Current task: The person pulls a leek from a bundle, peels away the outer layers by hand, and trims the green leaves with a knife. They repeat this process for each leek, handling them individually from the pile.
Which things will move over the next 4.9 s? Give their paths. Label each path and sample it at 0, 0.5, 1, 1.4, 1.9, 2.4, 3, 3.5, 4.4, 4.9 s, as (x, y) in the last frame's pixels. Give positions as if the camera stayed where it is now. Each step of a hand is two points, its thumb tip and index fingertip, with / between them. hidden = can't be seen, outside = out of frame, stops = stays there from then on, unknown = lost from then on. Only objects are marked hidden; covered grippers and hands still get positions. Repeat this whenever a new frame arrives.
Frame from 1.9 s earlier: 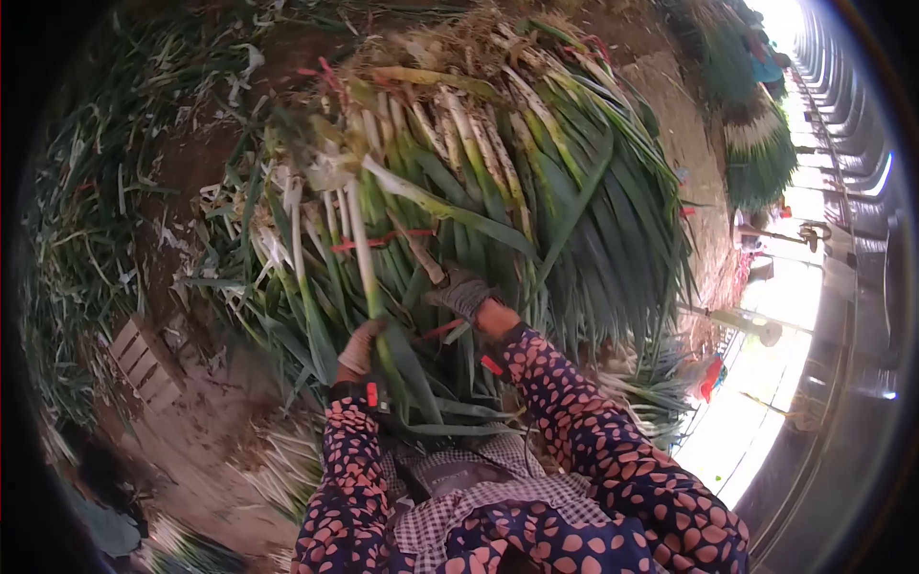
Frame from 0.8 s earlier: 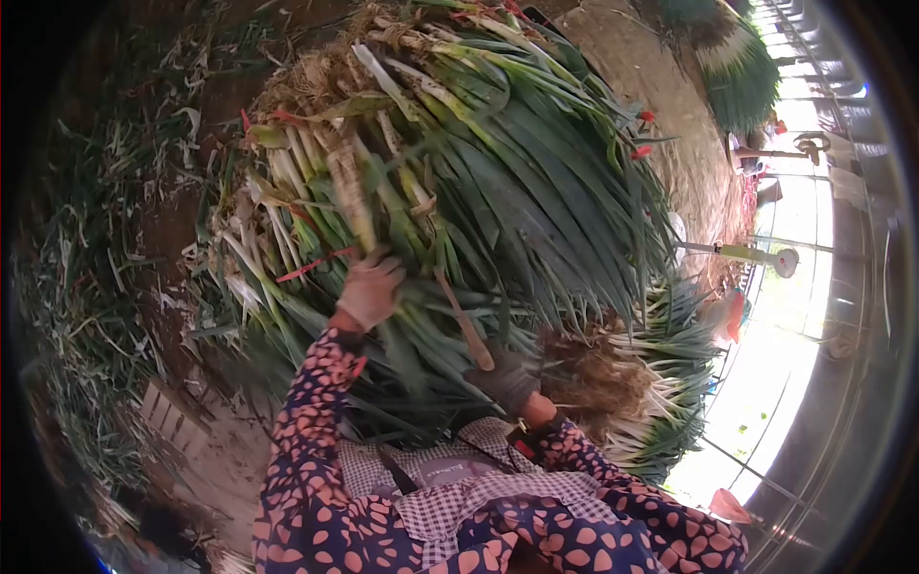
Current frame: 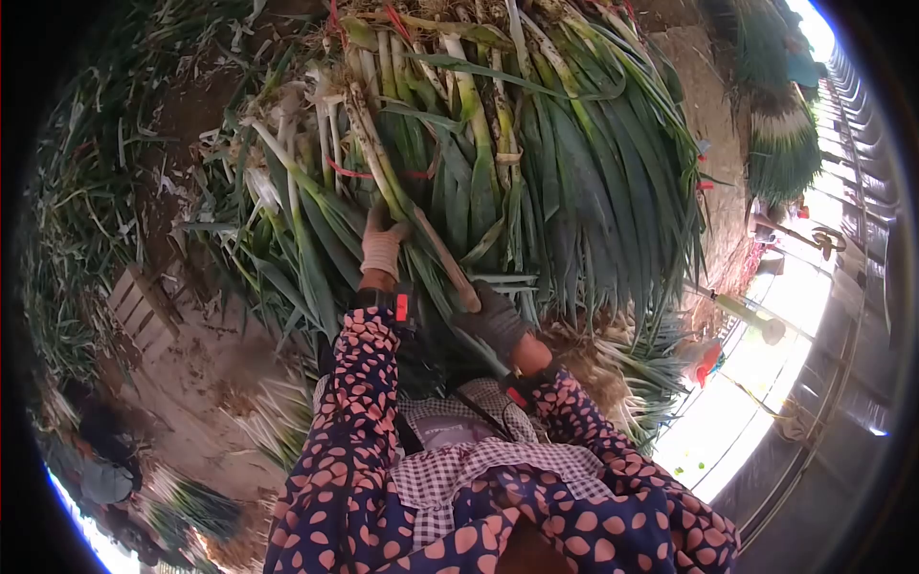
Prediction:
knife: (448, 264) (452, 272) (399, 179) (405, 202) (437, 287) (476, 284) (461, 258) (437, 229) (395, 177) (494, 318)
leek: (395, 201) (410, 204) (399, 185) (381, 211) (274, 254) hidden hidden hidden hidden hidden
leek: hidden (344, 180) (344, 180) (344, 180) (344, 180) (359, 199) (419, 201) (412, 195) (408, 211) (296, 220)
left hand: (401, 220)/(390, 204) (419, 224)/(404, 204) (422, 219)/(410, 204) (410, 227)/(393, 204) (331, 216)/(320, 213) (386, 214)/(365, 207) (444, 226)/(427, 205) (443, 230)/(416, 206) (433, 241)/(424, 221) (342, 213)/(325, 196)
right hand: (454, 321)/(469, 290) (462, 325)/(475, 291) (400, 218)/(417, 193) (410, 246)/(424, 221) (445, 340)/(456, 307) (470, 342)/(485, 312) (466, 305)/(477, 269) (444, 271)/(459, 241) (403, 211)/(419, 180) (487, 357)/(500, 333)

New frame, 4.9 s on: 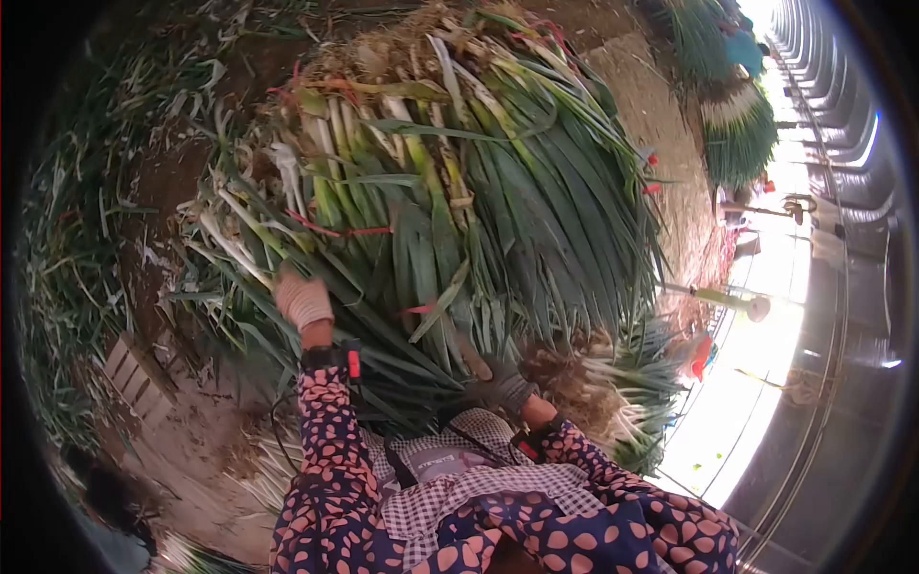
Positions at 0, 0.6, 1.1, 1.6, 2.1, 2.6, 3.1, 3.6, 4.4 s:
knife: (468, 352) (488, 320) (434, 246) (409, 214) (437, 311) (415, 256) (412, 261) (537, 350) (420, 269)
thick leek: (427, 172) (410, 227) (403, 230) (398, 254) (399, 263) (400, 267) (308, 288) (277, 271) (277, 271)
leek: hidden hidden hidden hidden hidden hidden hidden (471, 209) (374, 229)
left hand: (316, 273)/(299, 260) (430, 268)/(405, 230) (418, 255)/(401, 233) (410, 284)/(397, 260) (407, 292)/(397, 266) (413, 289)/(402, 267) (322, 308)/(309, 294) (499, 251)/(499, 240) (387, 295)/(397, 285)
right hand: (466, 389)/(476, 365) (491, 365)/(499, 336) (431, 290)/(447, 262) (410, 261)/(425, 233) (441, 357)/(455, 333) (418, 311)/(433, 285) (420, 307)/(432, 287) (521, 377)/(528, 370) (424, 319)/(436, 297)

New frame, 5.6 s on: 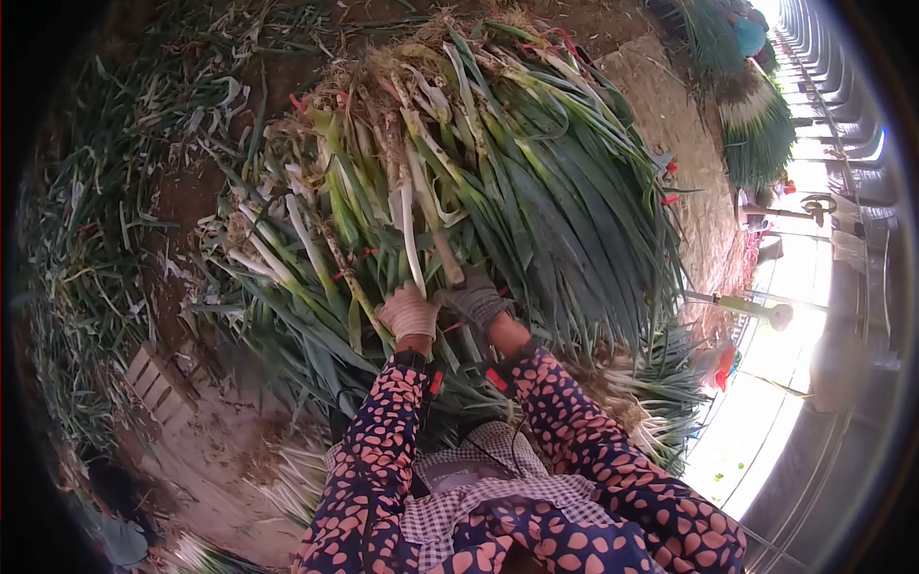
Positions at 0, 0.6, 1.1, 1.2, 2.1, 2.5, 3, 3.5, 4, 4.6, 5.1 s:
knife: (444, 247) (467, 350) (458, 334) (446, 357) (472, 340) (458, 318) (445, 311) (447, 314) (414, 274) (406, 244) (427, 288)
leek: (418, 280) (403, 293) (378, 299) (358, 305) (317, 259) stops
leek: hidden hidden (395, 218) (395, 218) (413, 260) (412, 265) (411, 263) (414, 274) (408, 292) (393, 297) (332, 321)
left hand: (436, 302)/(412, 293) (417, 311)/(411, 287) (393, 318)/(381, 293) (373, 326)/(359, 302) (402, 264)/(384, 241) (428, 284)/(411, 277) (425, 293)/(410, 267) (427, 301)/(410, 279) (416, 303)/(412, 293) (402, 314)/(408, 313) (332, 330)/(336, 332)
right hand: (439, 296)/(453, 284) (473, 402)/(481, 373) (454, 385)/(466, 356) (455, 402)/(462, 369) (470, 392)/(484, 366) (460, 364)/(472, 334) (451, 353)/(460, 325) (453, 360)/(468, 328) (425, 326)/(438, 298) (414, 282)/(424, 248) (431, 330)/(441, 301)

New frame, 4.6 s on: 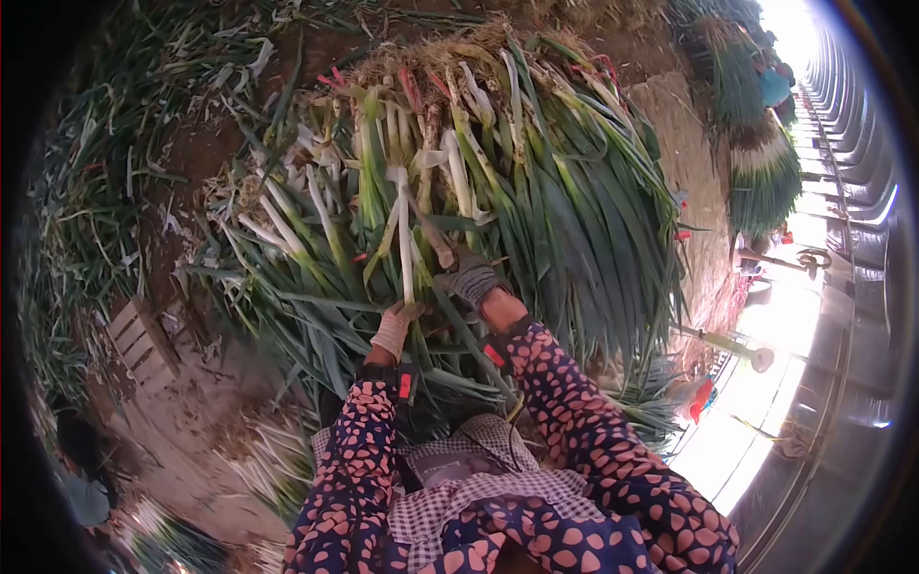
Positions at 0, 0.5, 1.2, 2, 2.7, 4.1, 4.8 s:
knife: (434, 237) (450, 284) (471, 317) (449, 232) (450, 243) (439, 219) (452, 264)
leek: (408, 287) (342, 302) (289, 265) stops
thick leek: hidden hidden (421, 248) (419, 249) (417, 256) (410, 277) (414, 290)
left hand: (421, 305)/(425, 306) (349, 312)/(351, 314) (441, 269)/(426, 251) (420, 280)/(402, 255) (434, 286)/(402, 263) (404, 296)/(416, 286) (422, 323)/(403, 286)
right hand: (437, 276)/(450, 244) (450, 326)/(460, 299) (472, 359)/(482, 329) (447, 274)/(463, 256) (446, 291)/(461, 276) (431, 260)/(448, 249) (438, 307)/(456, 292)

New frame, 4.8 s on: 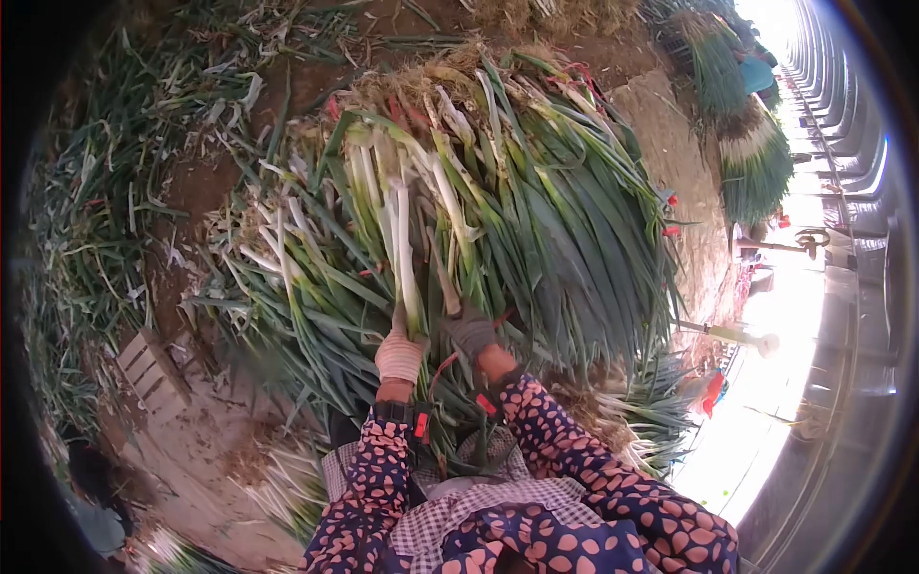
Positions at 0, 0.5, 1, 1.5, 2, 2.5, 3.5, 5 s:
knife: (445, 280) (494, 354) (536, 348) (475, 345) (443, 329) (422, 278) (400, 254) (417, 237)
thick leek: (412, 309) (300, 311) (304, 301) stops
leek: hidden hidden (453, 254) (430, 274) (419, 316) (416, 308) stops
left hand: (420, 338)/(400, 304) (321, 327)/(302, 310) (482, 279)/(462, 265) (446, 305)/(431, 264) (435, 354)/(427, 333) (430, 353)/(424, 332) (436, 348)/(424, 339) (406, 337)/(430, 329)
right hand: (434, 322)/(452, 306) (497, 393)/(508, 372) (525, 387)/(541, 369) (487, 386)/(496, 361) (445, 366)/(458, 341) (423, 309)/(438, 296) (397, 288)/(417, 270) (410, 282)/(430, 267)

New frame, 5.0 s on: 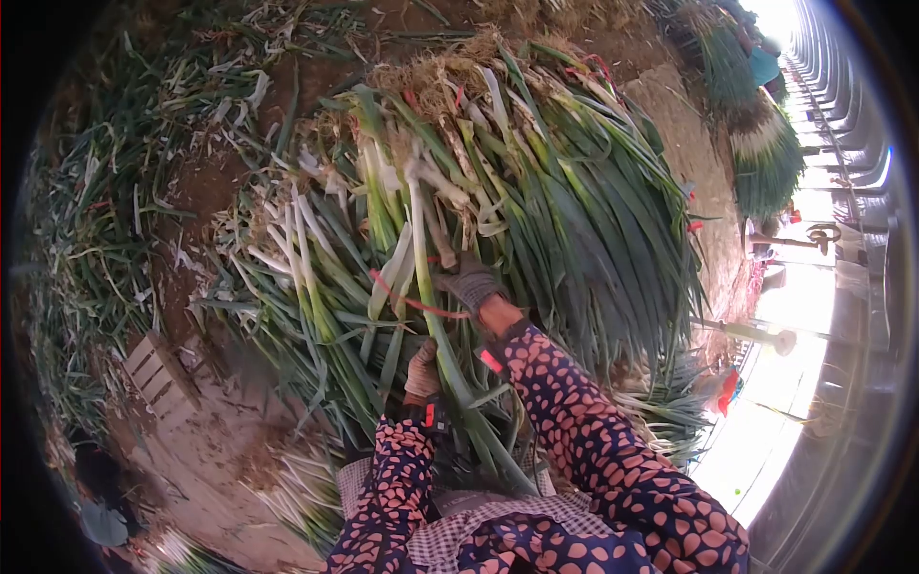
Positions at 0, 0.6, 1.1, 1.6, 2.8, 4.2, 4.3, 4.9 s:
knife: (438, 234) (441, 232) (478, 363) (438, 285) (498, 392) (485, 331) (485, 318) (485, 369)
leek: (431, 309) (428, 308) (434, 290) (423, 300) (362, 298) stops
thin leek: hidden hidden hidden hidden (430, 327) (275, 246) hidden hidden
leek: hidden hidden hidden hidden (461, 289) (461, 289) (461, 289) (425, 297)
left hand: (428, 341)/(452, 331) (438, 338)/(443, 326) (455, 320)/(433, 290) (455, 336)/(437, 314) (443, 346)/(434, 340) (365, 297)/(343, 279) (453, 298)/(431, 282) (424, 320)/(412, 298)
right hand: (431, 281)/(452, 266) (434, 271)/(451, 256) (481, 411)/(495, 381) (435, 324)/(452, 299) (506, 435)/(510, 404) (485, 380)/(500, 353) (482, 363)/(497, 335) (497, 412)/(504, 384)

